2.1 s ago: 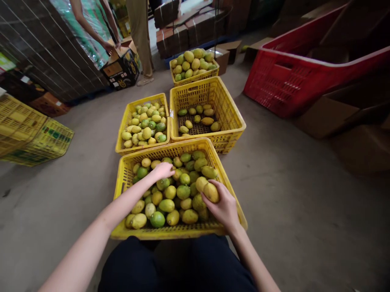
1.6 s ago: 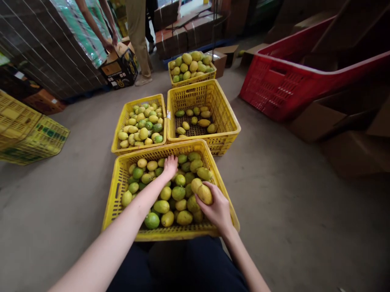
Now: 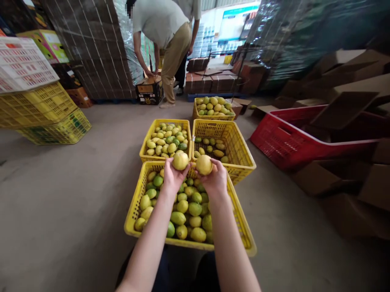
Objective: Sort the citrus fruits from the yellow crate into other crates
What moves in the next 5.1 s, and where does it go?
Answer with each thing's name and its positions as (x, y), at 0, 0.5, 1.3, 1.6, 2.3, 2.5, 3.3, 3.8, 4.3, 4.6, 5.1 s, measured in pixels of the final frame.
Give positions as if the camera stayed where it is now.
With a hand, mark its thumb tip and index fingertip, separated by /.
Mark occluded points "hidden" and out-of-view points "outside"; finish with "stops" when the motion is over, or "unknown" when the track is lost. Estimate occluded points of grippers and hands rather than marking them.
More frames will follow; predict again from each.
yellow lemon: (204, 165) (195, 180) (199, 176) (194, 178) (204, 180) (200, 181) (197, 181) (186, 179) (177, 177) stops
large green-yellow lemon: (180, 161) (178, 173) (175, 177) (175, 177) (176, 177) (175, 178) (174, 179) (179, 183) (200, 177) (203, 177) (200, 175)
left hand: (173, 158)/(180, 154) (169, 167)/(176, 166) (167, 167)/(176, 168) (169, 170)/(175, 169) (169, 170)/(176, 169) (169, 171)/(175, 169) (170, 170)/(174, 168) (176, 174)/(177, 174) (171, 169)/(176, 168) (170, 173)/(173, 167) (168, 167)/(178, 165)
right hand: (208, 158)/(205, 158) (197, 165)/(196, 174) (201, 166)/(197, 170) (199, 170)/(196, 173) (209, 169)/(205, 172) (207, 172)/(204, 173) (203, 168)/(198, 170) (168, 189)/(176, 169) (201, 168)/(203, 171) (215, 165)/(206, 170) (208, 164)/(199, 168)

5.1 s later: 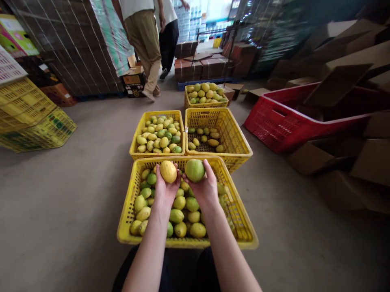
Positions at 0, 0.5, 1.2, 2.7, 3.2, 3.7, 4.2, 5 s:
yellow lemon: (168, 171) (168, 175) (167, 178) (167, 174) (167, 178) (156, 176) (142, 149) (142, 149)
large green-yellow lemon: (194, 170) (196, 176) (190, 180) (193, 178) (196, 181) (203, 180) (208, 181) (195, 180)
left hand: (159, 164)/(169, 161) (162, 166)/(167, 160) (162, 164)/(163, 164) (162, 168)/(168, 163) (163, 170)/(167, 163) (160, 167)/(161, 170) unknown
right hand: (202, 158)/(193, 163) (200, 164)/(193, 163) (192, 169)/(188, 166) (200, 170)/(193, 169) (200, 173)/(192, 168) (207, 174)/(201, 168) (212, 175)/(208, 169) (197, 172)/(197, 170)

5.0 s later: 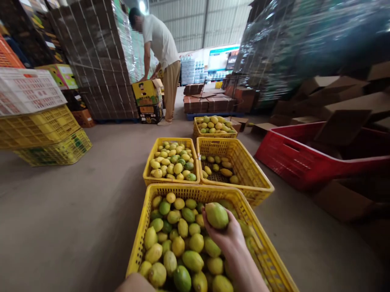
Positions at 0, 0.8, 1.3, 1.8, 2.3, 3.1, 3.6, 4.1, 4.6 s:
large green-yellow lemon: (216, 215) (221, 225) (225, 161) hidden hidden hidden hidden hidden hidden
large oblong green lemon: hidden hidden hidden hidden (186, 206) (256, 219) (267, 215) (236, 212) (231, 210)
small pale green lemon: hidden hidden hidden hidden hidden hidden (213, 232) (206, 191) (187, 201)
right hand: (218, 206)/(217, 203) (221, 214)/(219, 210) (231, 171)/(225, 170) (186, 218)/(186, 214) (184, 207)/(188, 203) (249, 202)/(249, 202) (262, 202)/(260, 205) (229, 203)/(233, 206) (237, 193)/(227, 197)

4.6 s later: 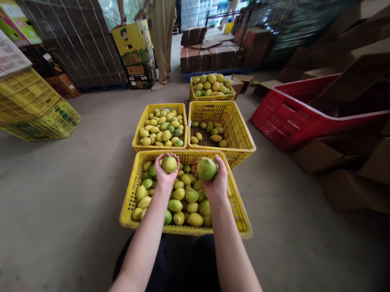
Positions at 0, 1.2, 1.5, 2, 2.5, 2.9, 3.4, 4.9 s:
large oblong green lemon: (207, 169) (206, 178) (205, 179) (200, 178) (195, 178) (195, 179) (192, 169) (200, 166)
small pale green lemon: (169, 164) (172, 163) (167, 163) (165, 164) (169, 166) (171, 167) (170, 160) (166, 152)
left hand: (164, 155)/(165, 155) (168, 155)/(167, 152) (164, 152)/(166, 150) (161, 152)/(165, 151) (167, 154)/(169, 157) (170, 155)/(173, 158) (163, 156)/(166, 151) (154, 146)/(172, 143)
right hand: (214, 154)/(205, 158) (211, 166)/(207, 166) (211, 165)/(205, 165) (206, 166)/(202, 166) (199, 165)/(193, 166) (198, 165)/(193, 166) (198, 163)/(194, 162) (219, 159)/(187, 158)

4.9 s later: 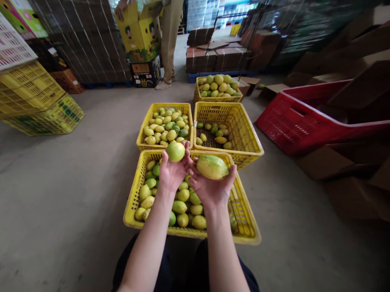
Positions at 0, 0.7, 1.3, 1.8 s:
large oblong green lemon: (212, 167) (214, 167) (222, 165) (215, 165)
small pale green lemon: (175, 151) (188, 155) (181, 152) (186, 152)
left hand: (164, 145)/(181, 142) (200, 162)/(189, 145) (194, 158)/(177, 142) (192, 153)/(178, 137)
right hand: (234, 161)/(198, 159) (232, 162)/(205, 160) (204, 168)/(233, 154) (204, 167)/(221, 152)

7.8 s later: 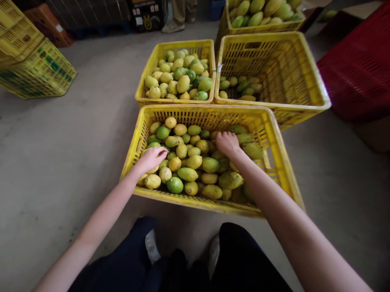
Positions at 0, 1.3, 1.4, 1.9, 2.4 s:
round green lemon: hidden (218, 138) (216, 139) (210, 132) (215, 133)
small round yellow lemon: (171, 122) (175, 125) (175, 124) (185, 122) (189, 124)
left hand: (166, 153)/(169, 154) (174, 131)/(175, 121) (174, 132)/(175, 123) (183, 124)/(186, 119) (196, 131)/(192, 118)
right hand: (215, 140)/(218, 138) (221, 124)/(217, 127) (218, 124)/(215, 127) (211, 127)/(212, 121) (221, 119)/(216, 123)

